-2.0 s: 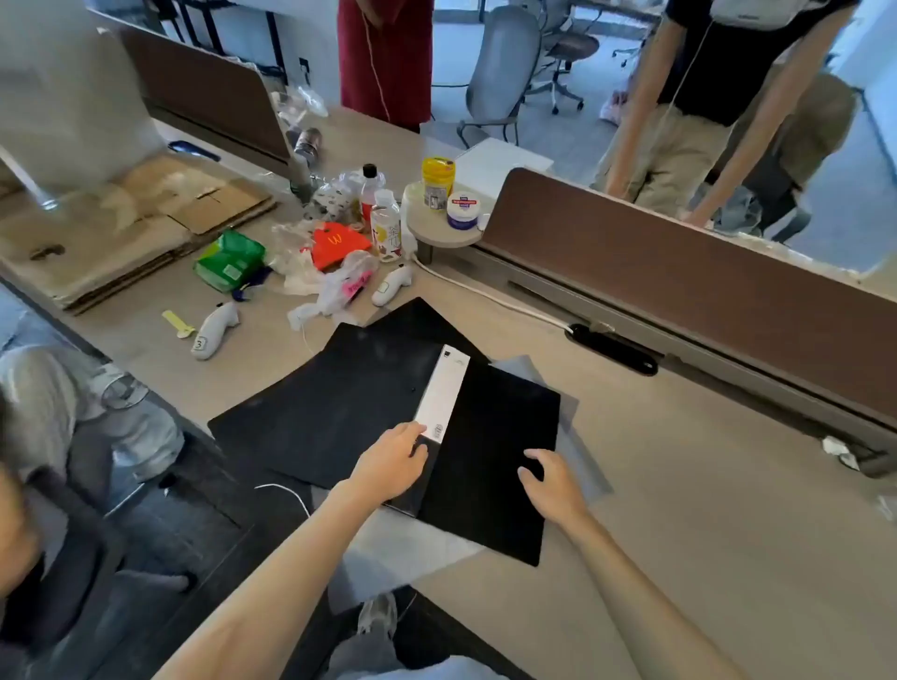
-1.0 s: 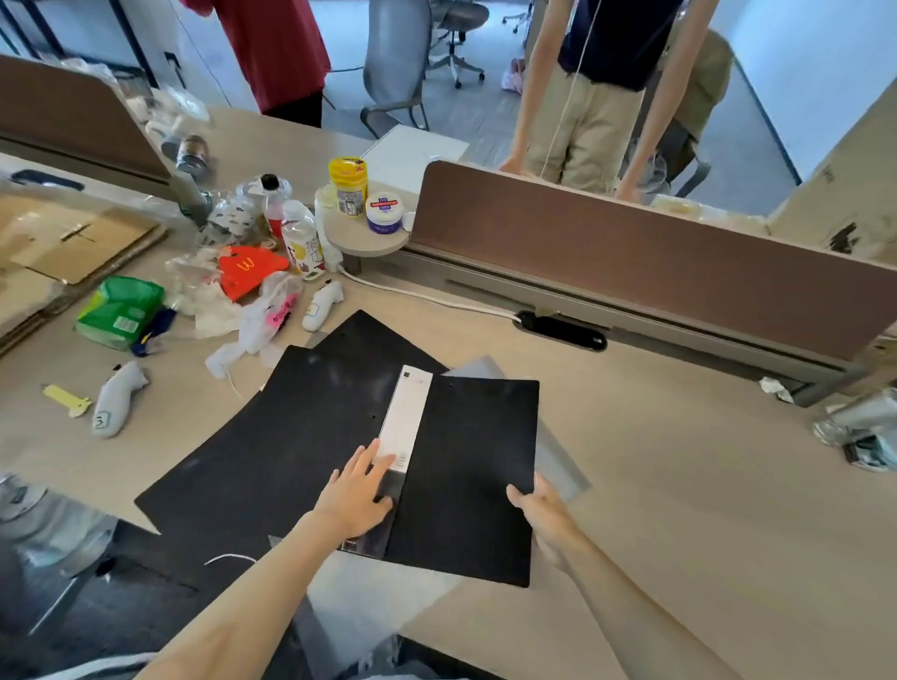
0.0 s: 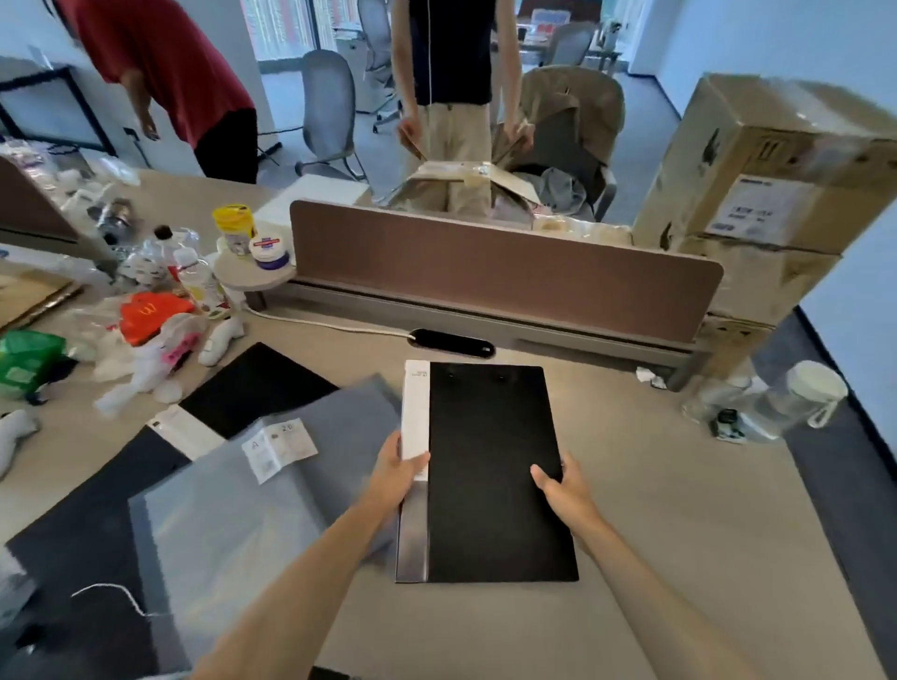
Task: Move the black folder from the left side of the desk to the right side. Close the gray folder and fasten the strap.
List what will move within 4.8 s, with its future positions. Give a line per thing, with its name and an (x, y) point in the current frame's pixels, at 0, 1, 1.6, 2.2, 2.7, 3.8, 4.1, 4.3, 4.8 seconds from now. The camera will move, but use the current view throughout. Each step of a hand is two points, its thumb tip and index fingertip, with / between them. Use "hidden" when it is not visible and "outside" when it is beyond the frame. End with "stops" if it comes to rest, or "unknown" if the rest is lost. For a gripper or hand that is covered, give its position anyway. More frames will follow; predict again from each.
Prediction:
black folder with white spine label: (485, 472) (606, 574) (605, 517) stops
translucent gray folder with strap: (273, 512) (273, 512) (301, 504) (285, 497) (285, 491) (400, 420) (329, 425) (290, 442) (274, 460)
left hand: (428, 457)/(415, 435) (483, 549)/(490, 530) (324, 549)/(331, 524) (310, 509)/(310, 472) (302, 491)/(292, 459) (353, 424)/(349, 411) (289, 434)/(279, 426) (259, 454)/(246, 439) (323, 513)/(335, 473)
right hand: (530, 468)/(537, 459) (576, 528)/(576, 515) (437, 503)/(435, 503) (401, 453)/(429, 448) (405, 445)/(394, 428) (472, 414)/(466, 417) (404, 428)/(404, 426) (384, 459)/(378, 456) (409, 485)/(399, 487)

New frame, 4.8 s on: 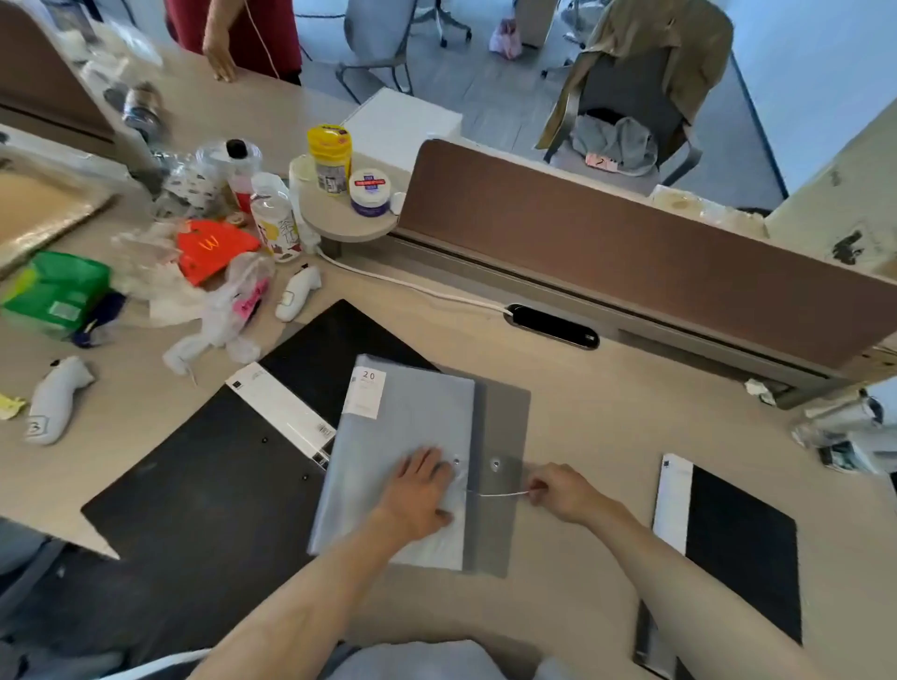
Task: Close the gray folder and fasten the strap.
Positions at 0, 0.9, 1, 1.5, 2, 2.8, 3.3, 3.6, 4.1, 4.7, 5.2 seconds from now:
translucent gray folder with strap: (399, 463) (419, 486) (410, 486) (390, 483) (390, 485) (401, 486) (394, 488) (396, 486) (409, 484) stops
left hand: (444, 518)/(447, 471) (425, 552)/(447, 505) (407, 586)/(428, 526) (407, 575)/(436, 514) (416, 547)/(428, 503) (419, 571)/(427, 522) (419, 551)/(426, 506) (419, 548)/(427, 504) (416, 553)/(430, 504) (417, 559)/(432, 505) (422, 560)/(432, 506)
right hand: (537, 496)/(534, 502) (484, 463)/(485, 470) (472, 464)/(475, 470) (421, 481)/(421, 482) (455, 465)/(455, 468) (454, 510)/(463, 512) (449, 475)/(456, 477) (459, 486)/(464, 489) (485, 506)/(481, 508) (469, 502)/(471, 505) (472, 500)/(475, 501)

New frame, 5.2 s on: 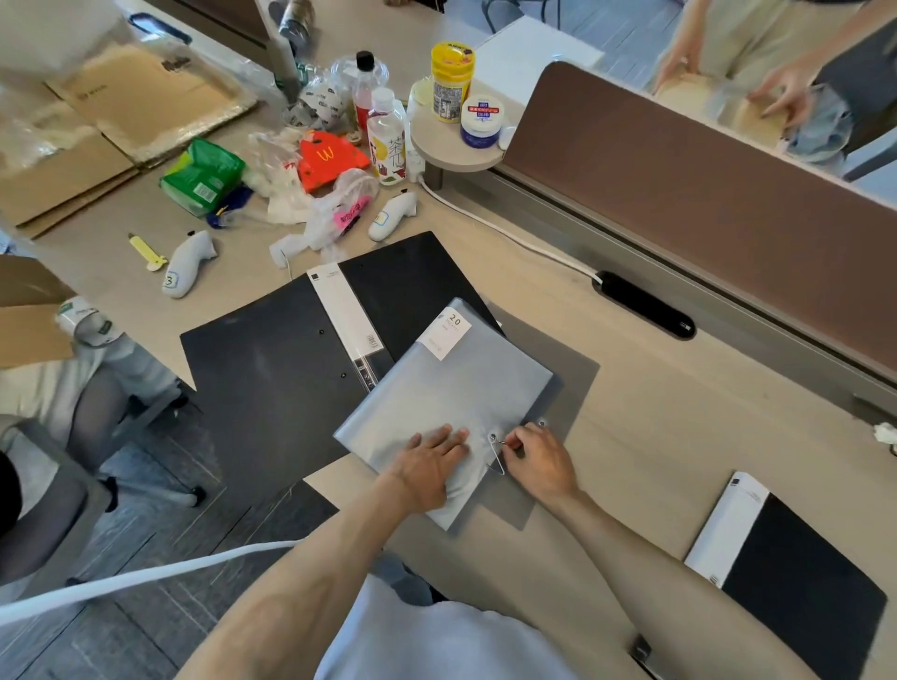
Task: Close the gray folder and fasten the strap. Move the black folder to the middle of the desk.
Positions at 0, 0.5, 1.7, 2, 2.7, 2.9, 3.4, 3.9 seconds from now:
translucent gray folder with strap: (447, 411) (445, 412) (712, 535) (758, 635) (794, 590) (810, 566) (805, 595) (795, 577)
left hand: (443, 483)/(465, 440) (415, 405)/(422, 377) (668, 477)/(656, 453) (714, 566)/(693, 530) (757, 552)/(735, 508) (795, 530)/(753, 476) (747, 531)/(738, 513) (549, 471)/(553, 454)
right hand: (505, 446)/(508, 449) (518, 438)/(513, 425) (800, 565)/(806, 557) (826, 660)/(841, 655) (880, 598)/(858, 587) (885, 585)/(879, 594) (885, 615)/(869, 596) (644, 482)/(638, 471)

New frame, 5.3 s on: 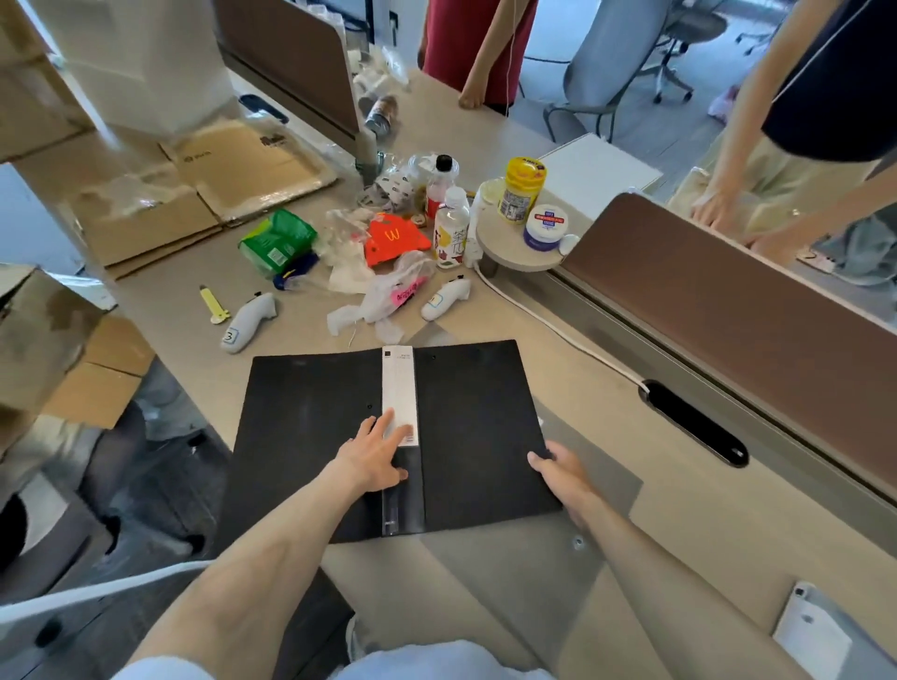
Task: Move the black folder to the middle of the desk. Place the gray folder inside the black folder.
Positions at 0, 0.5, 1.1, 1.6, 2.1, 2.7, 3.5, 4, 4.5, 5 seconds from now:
translucent gray folder with strap: (834, 645) (834, 645) (834, 645) (834, 645) (834, 645) outside (709, 675) (627, 610) (674, 668) outside
black folder with white spine label: (395, 442) (450, 452) (652, 503) (639, 578) (644, 632) (644, 626) (644, 626) (644, 626) outside outside
left hand: (406, 470)/(407, 422) (423, 459)/(374, 406) (601, 491)/(566, 467) (609, 523)/(592, 492) (648, 580)/(666, 552) outside (742, 675)/(712, 634) (616, 580)/(583, 541) (687, 628)/(659, 593) outside
right hand: (528, 456)/(524, 453) (571, 509)/(566, 484) (743, 582)/(732, 553) (736, 643)/(728, 619) outside outside outside (736, 650)/(722, 656) outside outside

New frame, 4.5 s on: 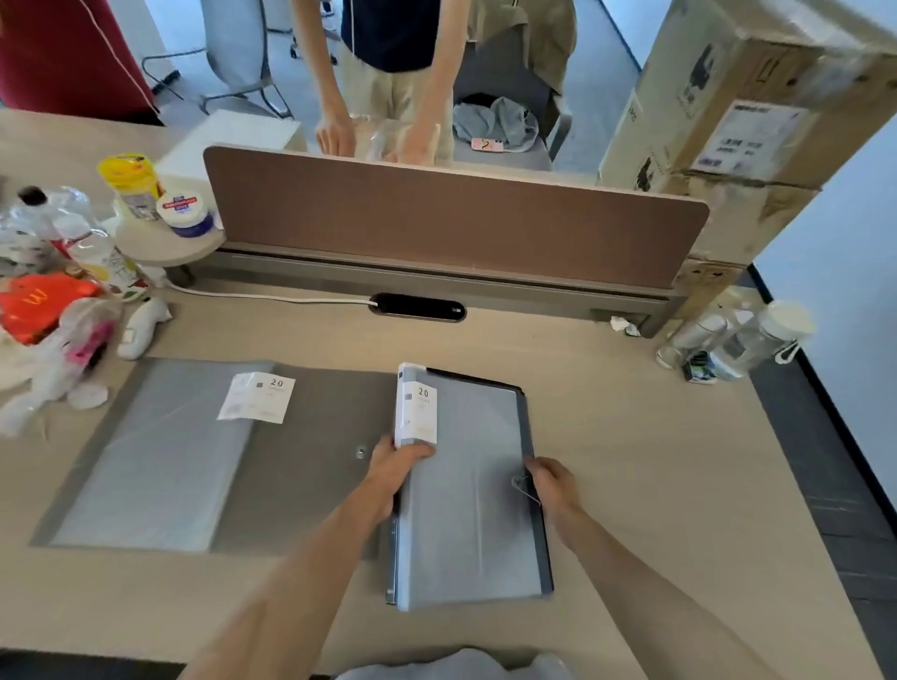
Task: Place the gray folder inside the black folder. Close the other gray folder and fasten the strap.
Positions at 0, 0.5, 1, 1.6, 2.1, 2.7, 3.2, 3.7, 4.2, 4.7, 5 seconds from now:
translucent gray folder with strap: (469, 484) (606, 486) (618, 490) (601, 440) stops
black folder with white spine label: (465, 485) (607, 486) (621, 492) hidden hidden hidden hidden hidden hidden hidden hidden
translucent gray folder with strap: (231, 456) (231, 456) (231, 456) (231, 456) (240, 457) (244, 470) (339, 423) (363, 378) (332, 417) (256, 457) (252, 465)
left hand: (435, 450)/(418, 442) (583, 448)/(562, 435) (537, 438)/(541, 441) (321, 453)/(332, 453) (230, 493)/(231, 456) (238, 514)/(239, 482) (299, 452)/(252, 433) (293, 407)/(284, 409) (270, 444)/(263, 443) (188, 475)/(189, 462) (198, 506)/(206, 472)
right hand: (527, 460)/(523, 475) (660, 460)/(657, 465) (647, 455)/(644, 443) (409, 436)/(408, 430) (370, 422)/(384, 417) (360, 438)/(352, 423) (422, 386)/(410, 370) (436, 339)/(434, 319) (408, 378)/(414, 371) (346, 436)/(344, 440) (352, 454)/(346, 458)

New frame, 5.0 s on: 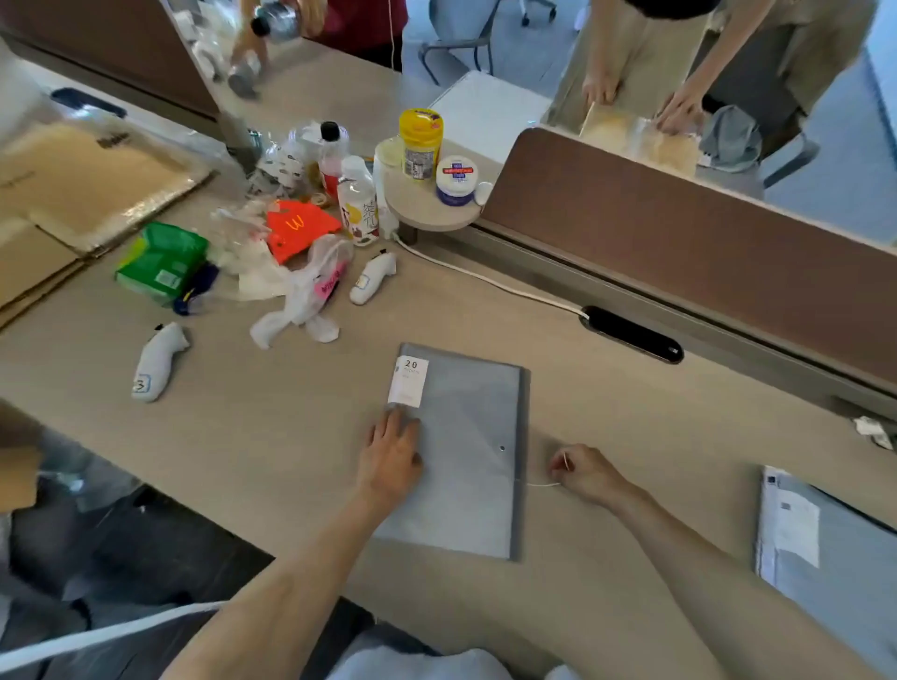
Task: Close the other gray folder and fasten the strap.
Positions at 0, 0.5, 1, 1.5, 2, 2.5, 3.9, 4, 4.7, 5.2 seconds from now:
translucent gray folder with strap: (451, 449) (447, 455) (467, 473) (469, 483) stops
left hand: (406, 474)/(412, 442) (462, 562)/(476, 494) (468, 572)/(491, 512) (485, 549)/(495, 526) (487, 551)/(500, 524) (494, 540)/(504, 508) (471, 541)/(489, 501) (471, 541)/(488, 503) (483, 550)/(491, 500) (480, 548)/(490, 501)
right hand: (558, 478)/(551, 480) (575, 483)/(571, 487) (628, 521)/(628, 530) (534, 468)/(538, 480) (501, 468)/(502, 479) (515, 459)/(518, 469) (502, 473)/(506, 471) (507, 472)/(513, 470) (525, 501)/(533, 504) (535, 511)/(534, 514)

